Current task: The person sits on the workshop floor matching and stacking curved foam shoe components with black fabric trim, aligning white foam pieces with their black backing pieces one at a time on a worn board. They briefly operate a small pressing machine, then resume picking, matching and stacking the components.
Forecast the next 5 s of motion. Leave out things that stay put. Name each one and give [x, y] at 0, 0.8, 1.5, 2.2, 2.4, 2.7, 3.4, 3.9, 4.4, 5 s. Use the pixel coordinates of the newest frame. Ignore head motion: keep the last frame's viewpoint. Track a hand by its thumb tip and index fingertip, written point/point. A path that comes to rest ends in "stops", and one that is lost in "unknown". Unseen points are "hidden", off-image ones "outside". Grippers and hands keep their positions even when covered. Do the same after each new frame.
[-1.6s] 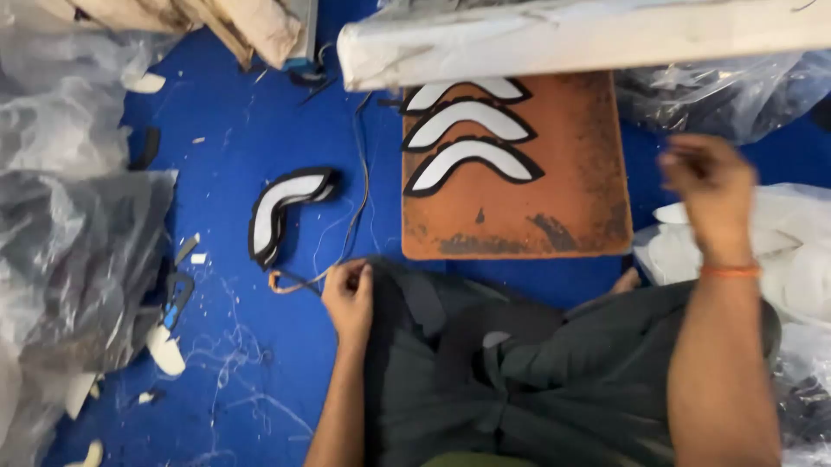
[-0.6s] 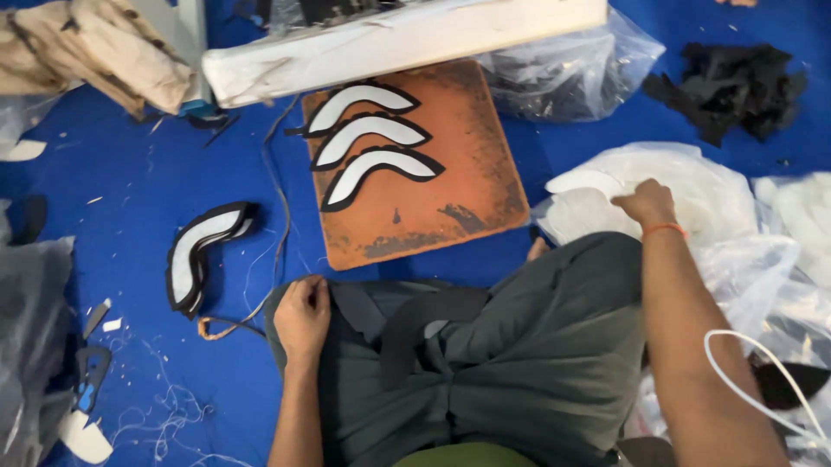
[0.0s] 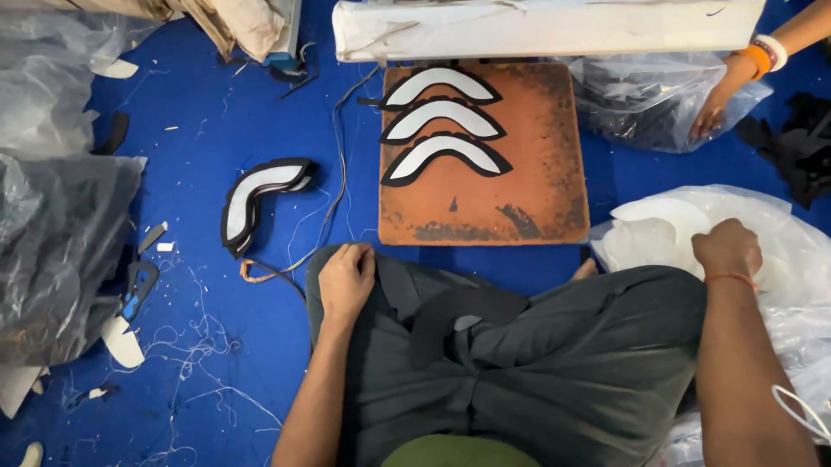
left hand: [371, 249]/[369, 248] [449, 304]/[446, 292] [404, 170]/[412, 159] [412, 165]/[405, 149] [410, 167]/[401, 154] [408, 165]/[404, 153] stops
right hand: [696, 238]/[720, 235] [519, 242]/[524, 227] [465, 160]/[479, 147] [463, 161]/[466, 150] [463, 165]/[461, 161] [470, 158]/[472, 147] [476, 164]/[479, 152] [475, 160]/[479, 150] [476, 159]/[481, 152] [476, 159]/[477, 156]

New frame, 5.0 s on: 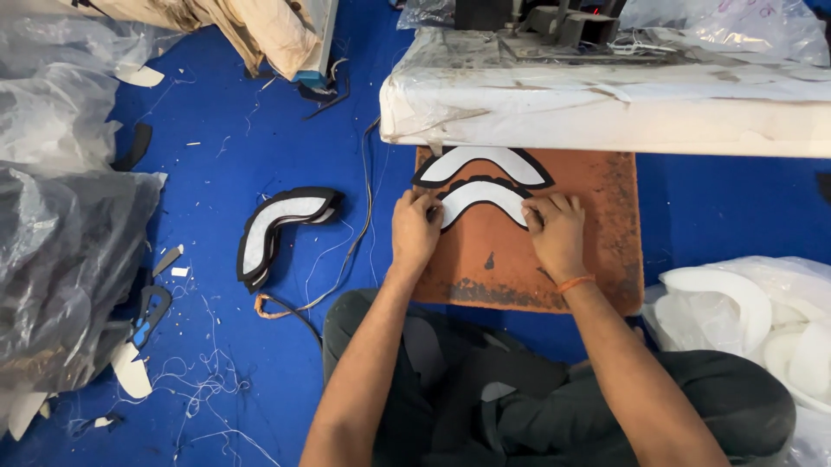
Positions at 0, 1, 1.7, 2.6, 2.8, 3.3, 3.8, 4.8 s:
curved black fabric backing: [496, 365] [496, 365] [496, 365] [496, 365] [496, 365] [496, 365] [532, 324] [489, 231]
left hand: [439, 211]/[437, 203] [452, 222]/[444, 214] [466, 333]/[465, 329] [487, 383]/[492, 355] [489, 383]/[493, 352] [482, 371]/[500, 331] [504, 327]/[503, 315] [436, 263]/[425, 245]
right hand: [524, 209]/[527, 206] [512, 219]/[527, 205] [822, 263]/outside [795, 343]/[809, 336] outside [771, 328]/[799, 322] [585, 359]/[601, 317] [550, 255]/[554, 242]

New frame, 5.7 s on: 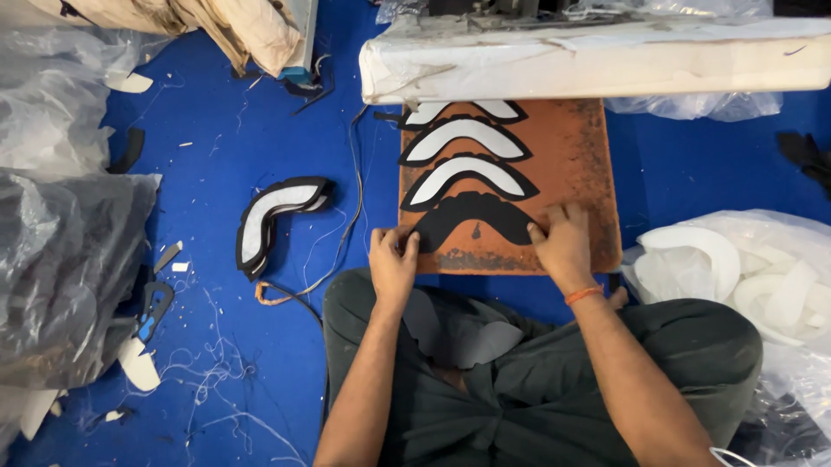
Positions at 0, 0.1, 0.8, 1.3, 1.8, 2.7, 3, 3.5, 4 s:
left hand: [418, 236]/[408, 229] [410, 240]/[405, 234] [439, 185]/[441, 177] [433, 187]/[433, 178] [430, 191]/[421, 178] stops
right hand: [532, 226]/[544, 211] [543, 222]/[555, 207] [521, 175]/[526, 164] [502, 187]/[515, 175] [496, 190]/[502, 182] [506, 191]/[507, 180] [509, 191]/[512, 182] stops

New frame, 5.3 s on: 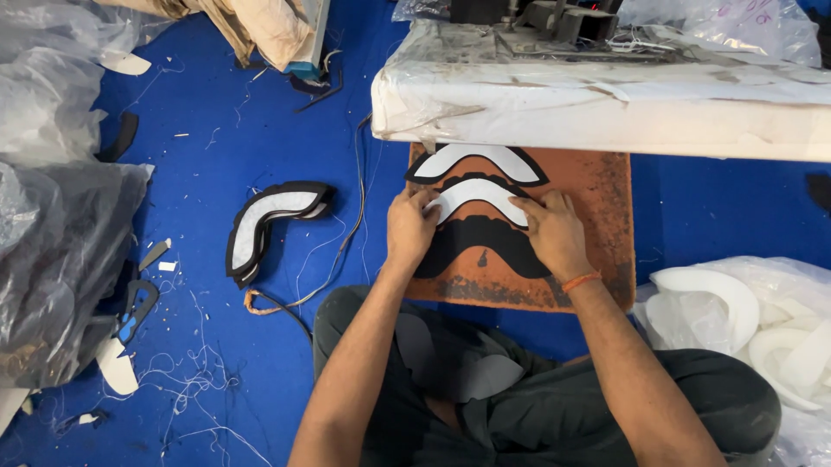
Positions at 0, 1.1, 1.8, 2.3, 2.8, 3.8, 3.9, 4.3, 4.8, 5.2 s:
curved white foam piece: hidden hidden hidden hidden hidden [822, 275] outside [516, 340] [491, 259] [487, 226]
left hand: [437, 208]/[435, 194] [465, 201]/[473, 190] [465, 201]/[462, 189] [434, 218]/[432, 209] [438, 324]/[439, 316] [431, 325]/[432, 319] [432, 326]/[434, 320] [499, 354]/[497, 328] [449, 286]/[446, 279] [433, 249]/[427, 242]
right hand: [527, 218]/[513, 201] [518, 222]/[529, 197] [516, 222]/[531, 197] [574, 202]/[600, 176] [765, 289]/[774, 293] [790, 296]/outside [800, 289]/[828, 289] [516, 354]/[523, 348] [536, 287]/[542, 281] [539, 252]/[543, 247]

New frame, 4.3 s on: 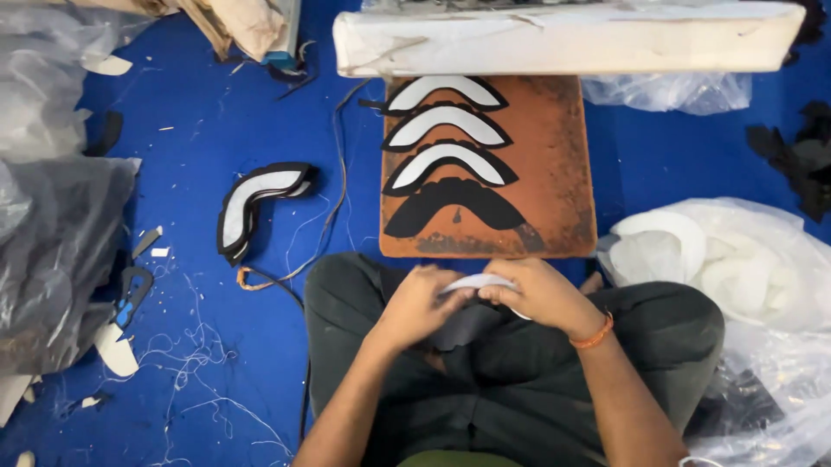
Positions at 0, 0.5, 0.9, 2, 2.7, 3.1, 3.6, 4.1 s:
curved white foam piece: [480, 280] [457, 217] [453, 191] stops
left hand: [465, 291]/[462, 269] [421, 243]/[418, 239] [406, 216]/[400, 211] stops
right hand: [482, 295]/[489, 291] [500, 240]/[506, 236] [503, 213]/[507, 210] stops

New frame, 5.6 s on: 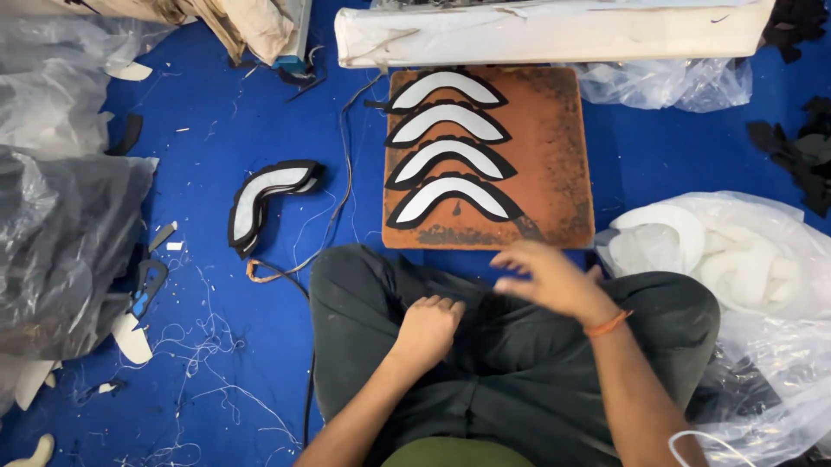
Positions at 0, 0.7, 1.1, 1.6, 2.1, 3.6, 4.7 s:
curved black fabric backing: [474, 311] [600, 119] [576, 141] [566, 148] [554, 152] stops
left hand: [447, 325]/[450, 320] [447, 312]/[450, 307] [452, 310]/[451, 305] stops
right hand: [498, 289]/[495, 264] [588, 141]/[590, 137] [572, 169]/[572, 168] [568, 170]/[578, 161] [729, 188]/[741, 187] [676, 238]/[696, 234] [695, 237]/[713, 235]

